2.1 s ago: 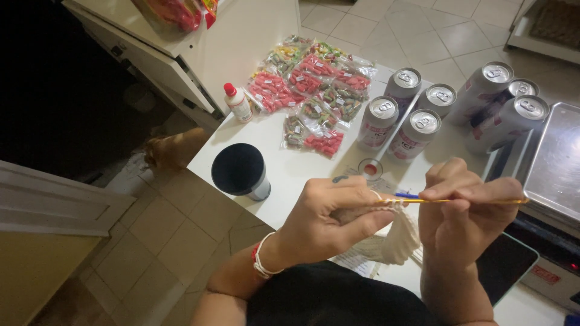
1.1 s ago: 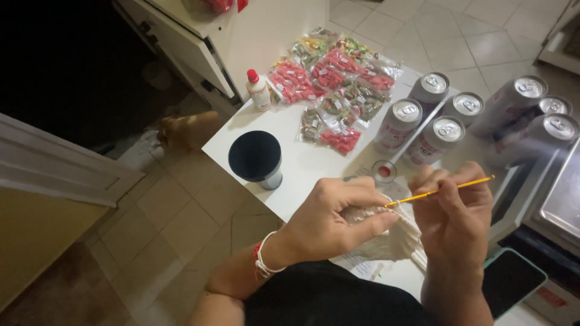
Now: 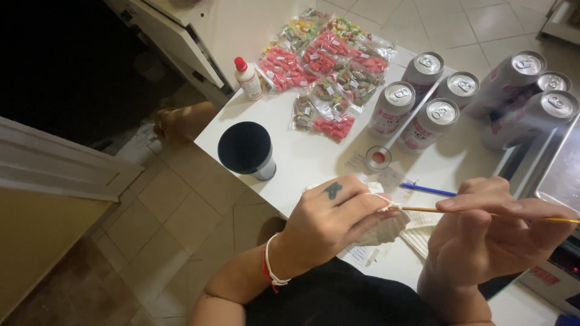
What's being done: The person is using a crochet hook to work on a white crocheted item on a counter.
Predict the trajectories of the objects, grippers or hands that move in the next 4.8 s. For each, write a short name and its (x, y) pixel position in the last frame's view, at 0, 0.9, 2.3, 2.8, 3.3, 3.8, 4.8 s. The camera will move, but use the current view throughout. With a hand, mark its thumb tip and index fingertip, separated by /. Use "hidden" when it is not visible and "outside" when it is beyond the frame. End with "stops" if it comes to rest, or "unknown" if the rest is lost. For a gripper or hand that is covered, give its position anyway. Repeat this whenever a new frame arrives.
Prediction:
yellow crochet hook: (485, 214) (389, 184) (440, 203) (444, 196) (471, 196) (433, 179) (442, 199)
white crocheted strip: (385, 222) (379, 204) (390, 203) (391, 217) (388, 228) (385, 223) (400, 232)
left hand: (393, 211)/(385, 199) (390, 187)/(383, 175) (394, 176)/(393, 159) (397, 200)/(409, 175) (389, 215)/(386, 215) (392, 210)/(391, 201) (423, 200)/(409, 200)
right hand: (479, 210)/(529, 207) (391, 211)/(403, 224) (458, 216)/(483, 227) (450, 208)/(467, 202) (477, 202)/(490, 194) (445, 173)/(450, 178) (452, 207)/(433, 193)

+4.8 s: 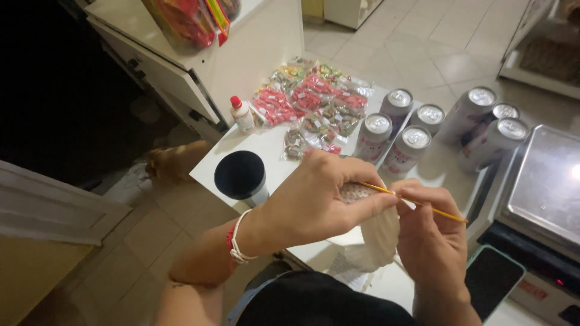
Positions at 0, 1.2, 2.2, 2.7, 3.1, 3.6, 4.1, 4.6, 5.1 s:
yellow crochet hook: (414, 202) (432, 191) (468, 228) (461, 238) (462, 241) (417, 209) (453, 194) (434, 188) (434, 207)
white crocheted strip: (379, 228) (399, 226) (404, 225) (402, 225) (404, 227) (395, 223) (389, 230) (381, 230) (377, 227)
left hand: (394, 197)/(384, 200) (381, 218)/(386, 206) (378, 194)/(378, 191) (380, 188)/(370, 195) (382, 187)/(369, 197) (384, 209)/(386, 187) (379, 211)/(378, 205) (371, 215)/(377, 207) (374, 203)/(373, 192)
right hand: (423, 208)/(407, 198) (426, 187)/(426, 189) (467, 219)/(477, 225) (457, 241)/(477, 241) (448, 240)/(471, 235) (421, 214)/(427, 218) (454, 196)/(459, 193) (441, 182)/(440, 186) (440, 204)/(449, 208)

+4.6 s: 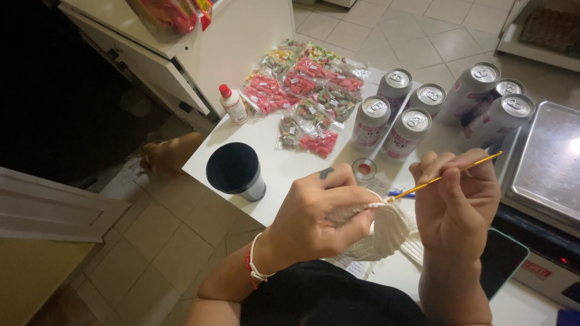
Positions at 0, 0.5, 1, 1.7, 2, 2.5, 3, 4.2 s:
yellow crochet hook: (442, 177) (443, 200) (425, 212) (440, 195) (413, 185) (434, 200) (472, 210) (388, 213)
white crocheted strip: (386, 226) (381, 223) (382, 232) (368, 250) (374, 235) (390, 244) (393, 240) (376, 242)
left hand: (374, 210)/(381, 202) (377, 198)/(376, 185) (383, 215)/(393, 188) (369, 231)/(370, 228) (375, 222)/(377, 206) (383, 224)/(381, 209) (388, 219)/(364, 213) (382, 215)/(373, 205)
right hand: (450, 172)/(449, 175) (450, 196)/(460, 199) (432, 224)/(439, 214) (447, 192)/(449, 188) (421, 181)/(423, 181) (437, 199)/(422, 198) (468, 203)/(464, 201) (395, 228)/(412, 244)

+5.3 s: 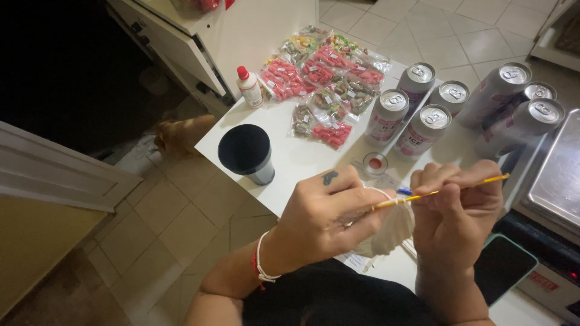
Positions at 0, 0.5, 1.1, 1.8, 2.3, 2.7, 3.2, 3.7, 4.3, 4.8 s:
yellow crochet hook: (440, 192) (401, 200) (462, 197) (414, 178) (403, 166) (408, 159) (428, 151) (449, 163) (476, 188) (460, 236)
white crocheted strip: (390, 228) (380, 226) (385, 235) (375, 223) (366, 201) (373, 185) (380, 195) (398, 201) (403, 199) (399, 195)
left hand: (385, 208)/(392, 192) (382, 201)/(387, 184) (381, 217)/(380, 213) (377, 206)/(375, 200) (352, 173)/(357, 177) (355, 164)/(361, 172) (377, 200)/(377, 180) (379, 197)/(384, 182) (380, 187)/(382, 179) (380, 183)/(373, 180)
right hand: (449, 188)/(454, 189) (409, 219)/(423, 227) (465, 198)/(480, 191) (421, 171)/(427, 174) (378, 215)/(371, 196) (424, 185)/(419, 153) (400, 156)/(407, 157) (424, 165)/(442, 166) (434, 176)/(465, 191) (416, 206)/(438, 213)

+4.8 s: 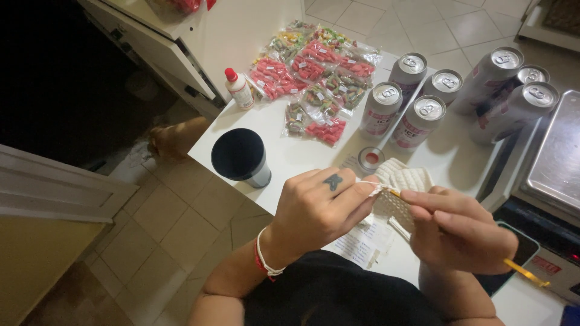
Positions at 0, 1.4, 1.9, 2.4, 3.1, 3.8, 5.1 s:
yellow crochet hook: (462, 235) (454, 197) (445, 208) (461, 194) (465, 196) (456, 230) (449, 183)
white crocheted strip: (397, 197) (391, 213) (395, 227) (380, 241) (377, 212) (372, 210) (387, 220)
left hand: (377, 185)/(369, 183) (382, 195)/(385, 181) (393, 216)/(404, 193) (383, 228)/(381, 227) (378, 192)/(382, 177) (365, 182)/(374, 171) (381, 211)/(384, 198)
right hand: (415, 206)/(438, 213) (426, 192)/(453, 196) (422, 210)/(443, 208) (437, 198)/(455, 196) (430, 186)/(463, 190) (421, 209)/(473, 234) (439, 179)/(457, 182)

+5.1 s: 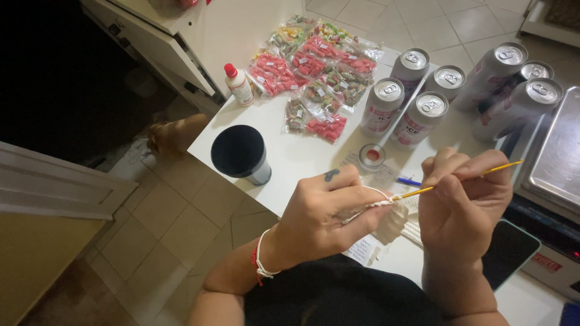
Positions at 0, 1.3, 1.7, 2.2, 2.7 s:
yellow crochet hook: (453, 182) (451, 200) (455, 196) (426, 188) (398, 177)
white crocheted strip: (390, 219) (391, 231) (365, 241) (379, 227) (361, 215)
left hand: (384, 210)/(387, 197) (389, 224)/(389, 212) (375, 234)/(375, 229) (377, 210)/(377, 206) (351, 177)/(350, 190)
right hand: (444, 179)/(462, 181) (442, 207)/(459, 198) (444, 204)/(457, 195) (412, 186)/(427, 188) (451, 243)/(527, 255)

